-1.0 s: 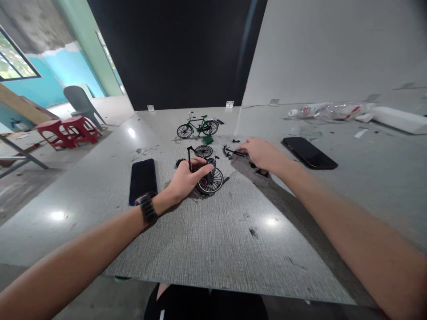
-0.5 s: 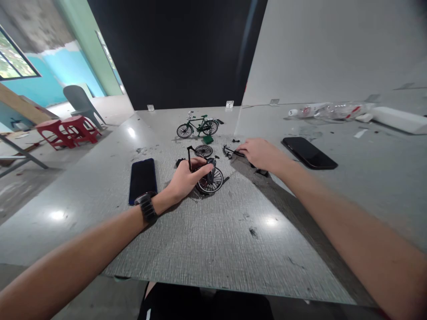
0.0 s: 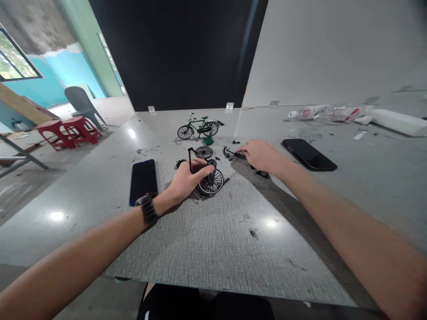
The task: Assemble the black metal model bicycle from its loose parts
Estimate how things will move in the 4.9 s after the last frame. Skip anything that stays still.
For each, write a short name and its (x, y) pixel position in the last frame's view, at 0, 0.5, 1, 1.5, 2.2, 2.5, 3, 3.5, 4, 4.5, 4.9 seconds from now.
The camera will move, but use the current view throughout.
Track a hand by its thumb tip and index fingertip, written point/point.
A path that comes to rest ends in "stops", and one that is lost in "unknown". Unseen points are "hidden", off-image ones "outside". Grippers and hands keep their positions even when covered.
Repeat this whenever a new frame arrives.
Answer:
black model bicycle frame with rear wheel: (204, 174) (204, 174) (204, 174) (196, 163) (196, 158) (196, 158) (196, 158) (197, 158) (198, 158) (198, 158) (195, 155)
thin silver axle pin: hidden hidden hidden (216, 148) (207, 158) (207, 158) (208, 160) (208, 162) (209, 162) (209, 163) (210, 157)
left hand: (214, 166)/(211, 171) (214, 166)/(210, 171) (214, 166)/(210, 171) (204, 155)/(202, 162) (204, 160)/(203, 161) (203, 159)/(201, 164) (202, 159)/(196, 167) (202, 160)/(196, 166) (203, 161)/(197, 166) (203, 162)/(198, 164) (203, 153)/(200, 156)

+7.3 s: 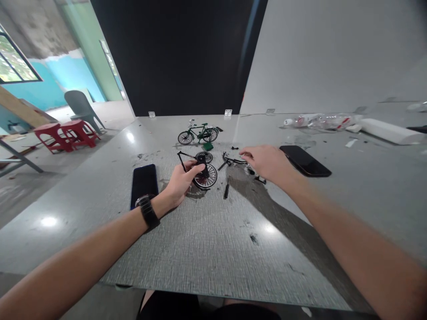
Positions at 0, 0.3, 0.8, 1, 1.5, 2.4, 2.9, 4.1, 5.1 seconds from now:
left hand: (206, 165)/(203, 165) (207, 165)/(205, 167) (207, 165)/(205, 166) (207, 166)/(205, 167) (213, 171)/(214, 173) (215, 173)/(218, 170) (218, 180)/(219, 174) (218, 180)/(216, 174) (210, 171)/(206, 164)
right hand: (245, 156)/(241, 156) (232, 168)/(232, 168) (230, 155)/(230, 159) (225, 154)/(220, 155) (211, 165)/(207, 165) (211, 167)/(210, 167) (207, 172)/(208, 172) (211, 169)/(206, 166) (211, 172)/(210, 169)

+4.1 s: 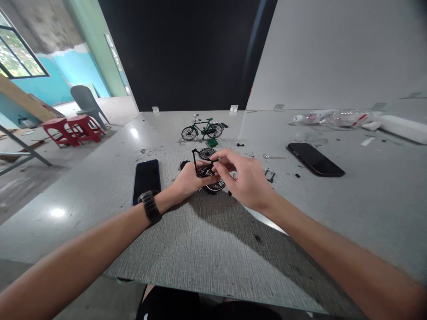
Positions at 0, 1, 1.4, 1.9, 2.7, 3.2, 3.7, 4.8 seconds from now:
left hand: (223, 177)/(221, 172) (214, 168)/(210, 160) stops
right hand: (216, 165)/(210, 162) (215, 169)/(214, 166) (215, 170)/(214, 165) (218, 166)/(215, 162) (215, 167)/(213, 159) (212, 169)/(213, 160) (218, 164)/(213, 160) (211, 175)/(209, 160)

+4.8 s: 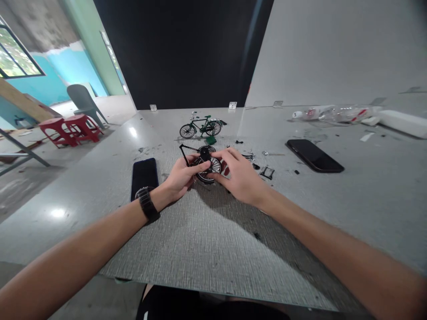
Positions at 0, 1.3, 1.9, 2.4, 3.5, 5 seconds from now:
black model bicycle frame with rear wheel: (204, 164) (194, 153) (196, 152) (198, 153) (202, 157) (200, 154)
small black curved mudguard: hidden (208, 182) (204, 172) (205, 173) (209, 179) (206, 176)
left hand: (211, 162)/(209, 157) (199, 148)/(196, 152) (199, 146)/(199, 148) (201, 147)/(199, 149) (207, 155)/(206, 154) (204, 152)/(203, 152)
right hand: (210, 172)/(207, 157) (205, 182)/(204, 187) (204, 171)/(202, 179) (206, 171)/(206, 178) (207, 180)/(212, 164) (207, 176)/(213, 163)

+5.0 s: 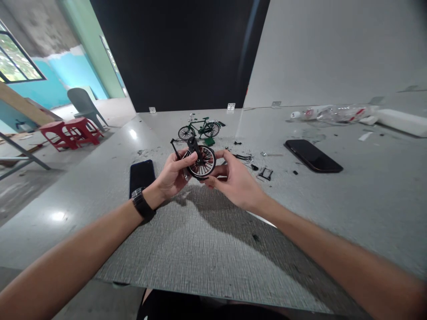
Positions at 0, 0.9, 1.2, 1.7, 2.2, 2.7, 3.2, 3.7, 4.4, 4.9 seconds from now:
left hand: (200, 154)/(200, 153) (204, 158)/(203, 157) (202, 158)/(203, 153) (202, 155)/(201, 152) (198, 150)/(193, 147) (200, 151)/(193, 149) (206, 153)/(198, 154) (200, 149)/(195, 152) (203, 150)/(201, 153) (202, 150)/(200, 152)
right hand: (204, 178)/(210, 164) (205, 181)/(210, 164) (205, 179)/(210, 163) (206, 176)/(212, 162) (203, 173)/(213, 160) (203, 176)/(214, 145) (203, 180)/(202, 167) (205, 174)/(221, 166) (205, 174)/(216, 166) (206, 173)/(217, 164)

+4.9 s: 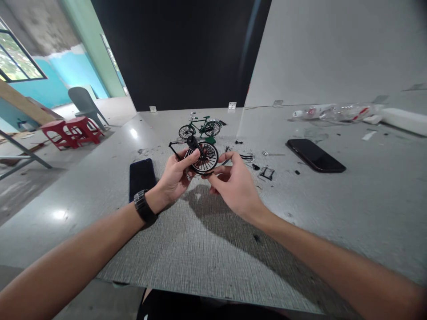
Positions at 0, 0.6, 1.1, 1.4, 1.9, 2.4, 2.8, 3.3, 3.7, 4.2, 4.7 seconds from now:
left hand: (202, 149)/(200, 151) (203, 150)/(201, 151) (200, 149)/(198, 149) (201, 148)/(198, 148) (200, 148)/(197, 149) (205, 153)/(199, 154) (204, 152)/(195, 150) (201, 149)/(192, 149) (207, 155)/(201, 152) (212, 161)/(206, 157) (209, 158)/(202, 155)
right hand: (207, 173)/(218, 163) (207, 175)/(217, 165) (208, 171)/(222, 164) (207, 172)/(221, 165) (207, 171)/(223, 164) (205, 179)/(214, 169) (205, 178)/(216, 171) (207, 174)/(222, 166) (204, 180)/(214, 173) (208, 180)/(211, 180) (207, 182)/(208, 185)

